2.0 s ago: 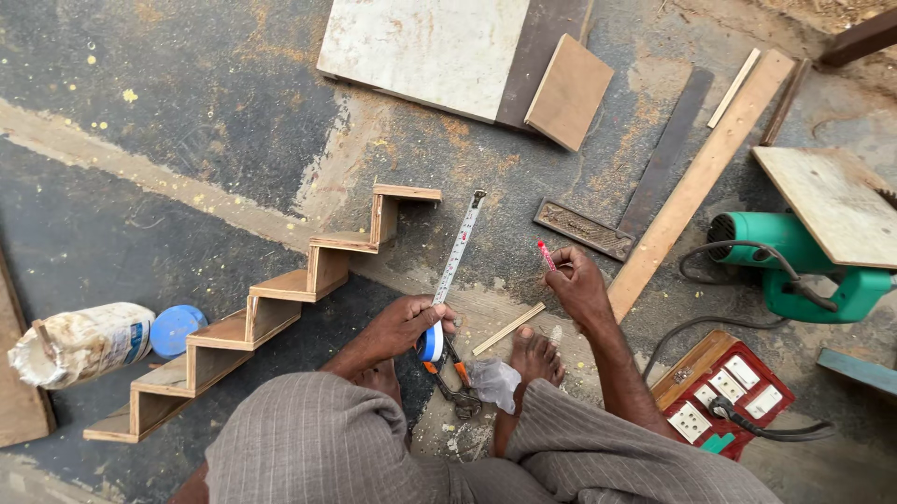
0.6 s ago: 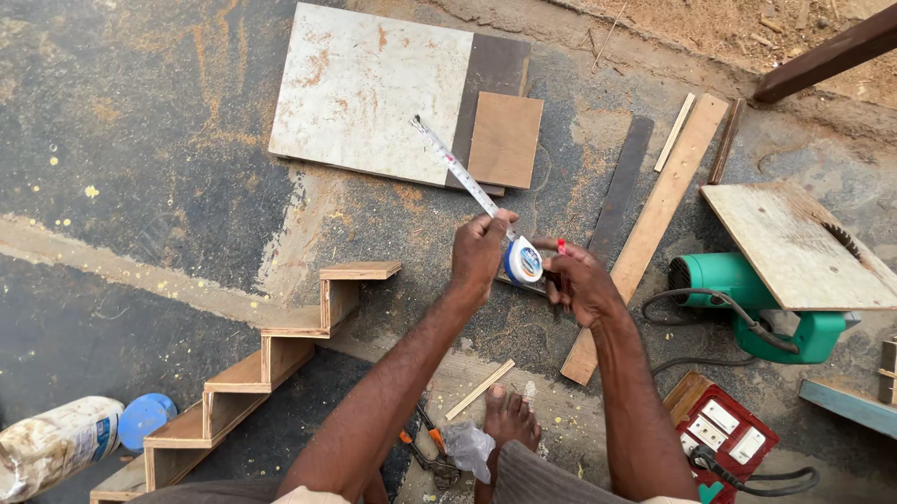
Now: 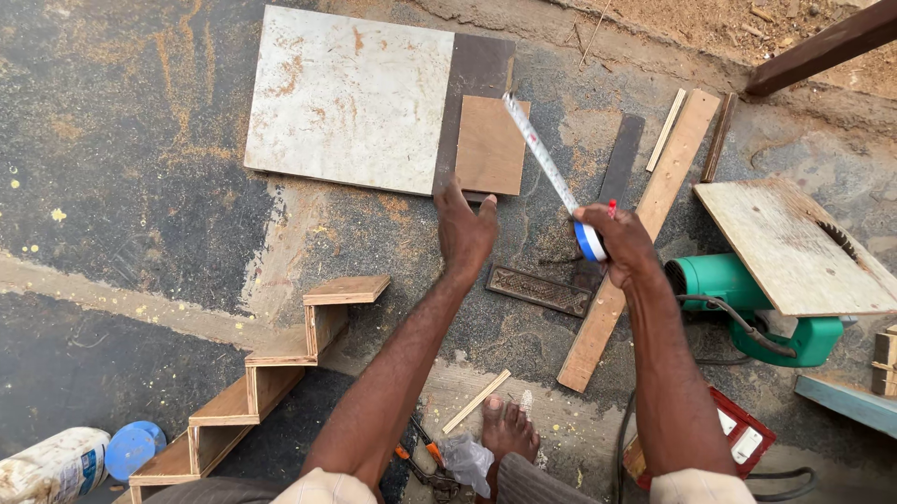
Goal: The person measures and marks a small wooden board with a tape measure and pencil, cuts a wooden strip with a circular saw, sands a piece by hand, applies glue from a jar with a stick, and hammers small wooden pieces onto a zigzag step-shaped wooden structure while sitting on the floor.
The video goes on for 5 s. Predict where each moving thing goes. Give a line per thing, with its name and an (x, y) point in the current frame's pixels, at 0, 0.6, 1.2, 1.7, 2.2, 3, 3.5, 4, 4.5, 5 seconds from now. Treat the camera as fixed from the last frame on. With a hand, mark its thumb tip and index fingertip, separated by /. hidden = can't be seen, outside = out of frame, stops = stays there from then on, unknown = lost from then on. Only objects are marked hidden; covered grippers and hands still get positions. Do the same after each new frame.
blue and white tape measure: (590, 241) (560, 219) (584, 211) (565, 205) (540, 196) (531, 179) (518, 167) (511, 167) stops
red pencil: (612, 210) (566, 180) (586, 170) (568, 165) (539, 156) (573, 117) (531, 161) (522, 158) stops
left hand: (496, 201)/(455, 175) (468, 181)/(410, 145) (484, 173)/(455, 151) (488, 169)/(453, 144) (513, 172)/(455, 144) (509, 165)/(449, 138) (509, 153)/(446, 132) (507, 150)/(444, 128) stops
right hand: (579, 213)/(575, 217) (535, 196)/(537, 204) (558, 192)/(567, 195) (538, 184)/(557, 189) (520, 174)/(521, 180) (561, 122)/(560, 148) (511, 157)/(509, 151) (510, 159)/(506, 150) stops

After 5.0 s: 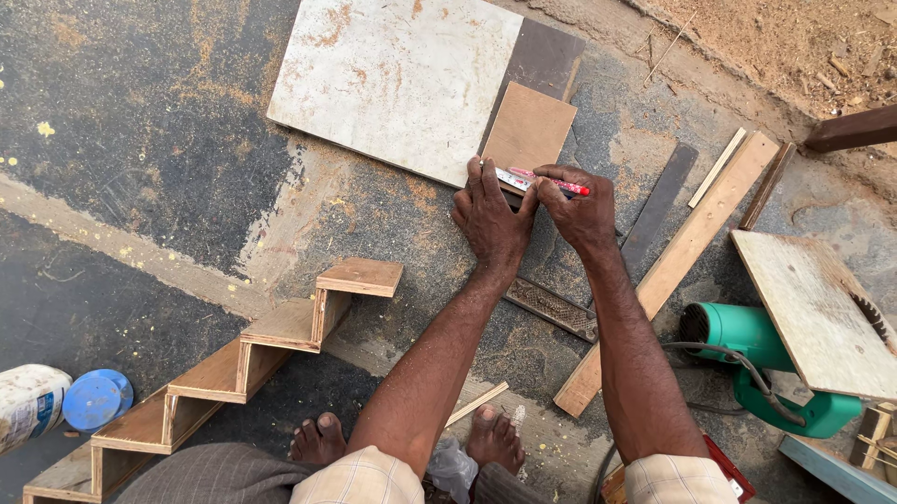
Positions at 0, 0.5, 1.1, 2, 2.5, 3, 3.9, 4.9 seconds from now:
blue and white tape measure: (549, 195) (548, 196) (553, 201) (574, 123) (570, 120) (570, 122) (560, 116) (542, 223)
red pencil: (554, 182) (553, 182) (564, 180) (579, 127) (585, 111) (578, 105) (577, 101) (568, 210)
small brown plywood board: (528, 132) (528, 132) (528, 132) (528, 132) (528, 132) (528, 132) (528, 132) (514, 143)
left hand: (546, 177)/(487, 139) (545, 178)/(486, 140) (540, 175)/(483, 138) (567, 140)/(528, 80) (564, 141)/(544, 94) (564, 143)/(543, 99) (560, 142)/(539, 94) (492, 113)/(462, 77)
right hand: (541, 182)/(540, 171) (540, 184)/(539, 173) (535, 200)/(550, 189) (561, 128)/(570, 122) (570, 111)/(569, 104) (567, 105)/(566, 99) (570, 101)/(566, 95) (539, 227)/(552, 210)

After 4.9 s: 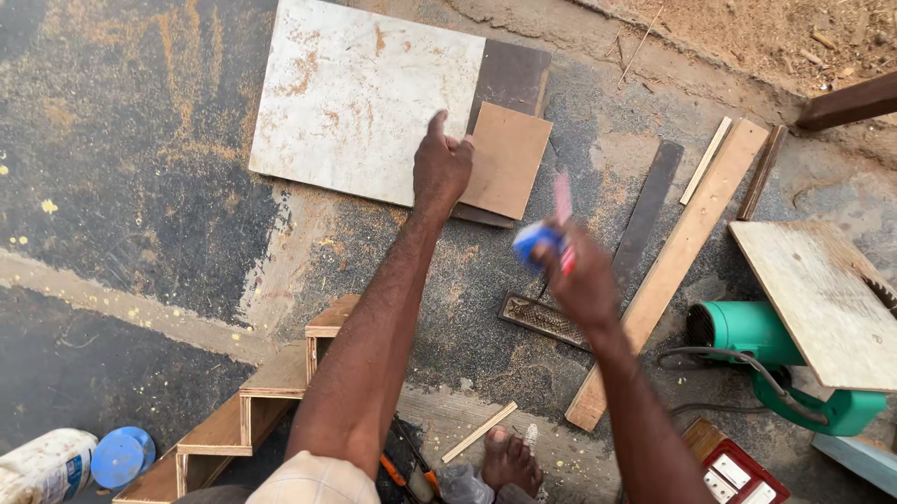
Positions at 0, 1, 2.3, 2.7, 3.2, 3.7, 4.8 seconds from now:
blue and white tape measure: (535, 245) (450, 370) stops
red pencil: (565, 224) (642, 383) (577, 245) (569, 272) (537, 254) (548, 258) (540, 247)
small brown plywood board: (505, 160) (526, 161) (539, 176) stops
long wooden plank: (669, 272) (668, 278) (493, 190) (492, 194) stops
left hand: (478, 134)/(446, 102) (507, 178)/(500, 129) (515, 145)/(488, 115) (516, 148)/(487, 118) (520, 185)/(500, 115) (511, 155)/(501, 111) (504, 164)/(496, 117)
right hand: (537, 245)/(549, 225) (603, 364)/(639, 368) (531, 224)/(543, 211) (516, 241)/(550, 236) (482, 237)/(503, 219) (485, 234)/(501, 215) (485, 242)/(498, 221)

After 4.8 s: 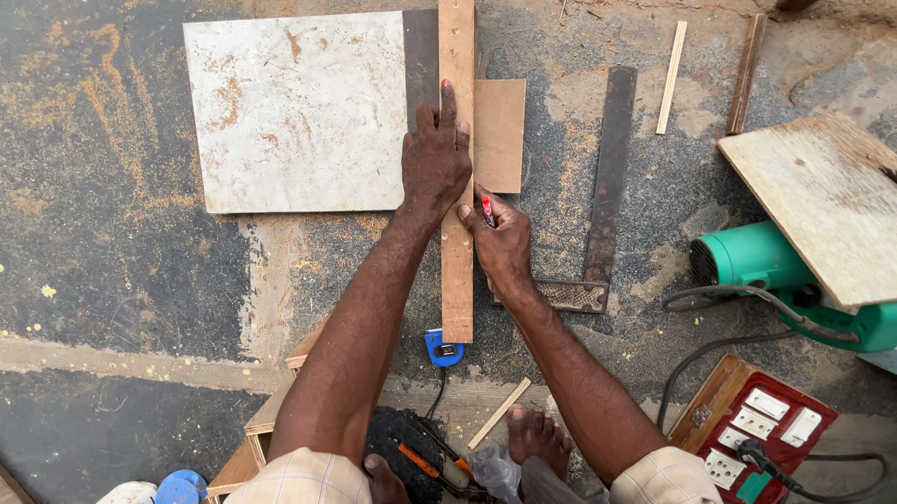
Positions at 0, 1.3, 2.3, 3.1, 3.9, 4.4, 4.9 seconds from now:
red pencil: (488, 210) (548, 351) stops
long wooden plank: (457, 165) (465, 135) (468, 139) (467, 144) (466, 155) (469, 168) (468, 182)
green circular saw with wooden base: (802, 255) (831, 256) (614, 251) (571, 244) (575, 187) (574, 187) (576, 176)
left hand: (466, 126)/(442, 78) (471, 220)/(474, 91) (471, 222)/(477, 98) (474, 225)/(479, 101) (472, 227)/(477, 107) (476, 219)/(480, 100) (475, 221)/(482, 100)
right hand: (463, 212)/(474, 187) (872, 307)/(815, 283) (600, 317)/(645, 258) (557, 314)/(598, 261) (560, 258)/(598, 206) (571, 242)/(608, 182) (576, 237)/(608, 181)

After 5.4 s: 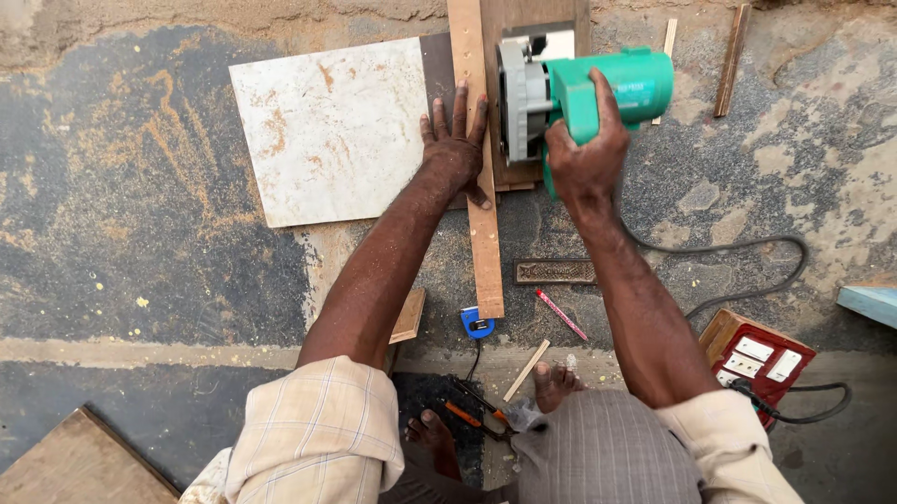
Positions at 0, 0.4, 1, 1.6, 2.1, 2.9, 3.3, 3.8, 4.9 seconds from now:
small brown plywood board: (501, 127) (501, 127) (501, 127) (479, 220) (442, 243) (411, 257) (404, 268) (392, 271) (386, 274)
long wooden plank: (476, 140) (475, 138) (410, 133) (437, 208) stops
green circular saw with wooden base: (575, 91) (645, 84) (771, 186) (738, 321) stops
left hand: (482, 209)/(479, 94) (482, 200)/(478, 82) (447, 100)/(421, 65) (447, 194)/(460, 203) (410, 298)/(376, 257) (402, 298)/(392, 267) (406, 288)/(389, 283) (388, 286)/(379, 297) (392, 290)/(374, 297)
right hand: (566, 121)/(595, 70) (658, 82)/(716, 19) (822, 212)/(810, 196) (619, 264)/(641, 224) (455, 237)/(446, 229) (420, 253)/(409, 238) (402, 247)/(393, 254) (391, 245)/(387, 260) (385, 246)/(383, 262)

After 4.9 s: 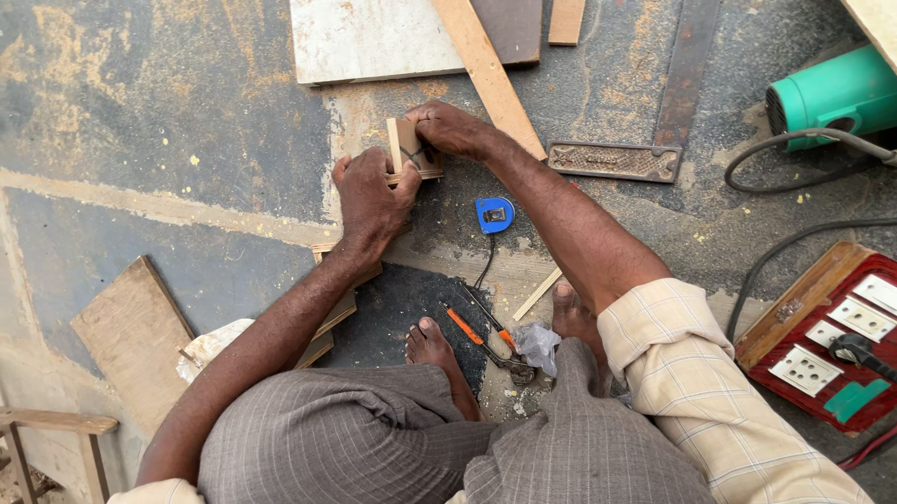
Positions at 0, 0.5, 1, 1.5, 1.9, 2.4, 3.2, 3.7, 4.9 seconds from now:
small brown plywood board: (405, 146) (411, 142) (415, 107) (427, 148) (458, 160) (454, 153) (458, 151) (459, 167) (465, 194)
thin pale wooden stick: (540, 291) (540, 291) (540, 291) (534, 302) (545, 129) (476, 142) (461, 135) (443, 153) (543, 104)
left hand: (410, 169)/(391, 174) (378, 150)/(384, 170) (415, 159)/(368, 109) (418, 137)/(421, 124) (454, 170)/(453, 131) (462, 160)/(457, 124) (453, 139)/(456, 119) (474, 152)/(473, 130) (482, 163)/(494, 118)
right hand: (414, 125)/(410, 145) (419, 122)/(414, 142) (424, 104)/(408, 116) (561, 309)/(543, 279) (591, 86)/(613, 85) (538, 99)/(555, 105) (550, 132)/(579, 116) (497, 154)/(487, 127) (633, 93)/(662, 42)

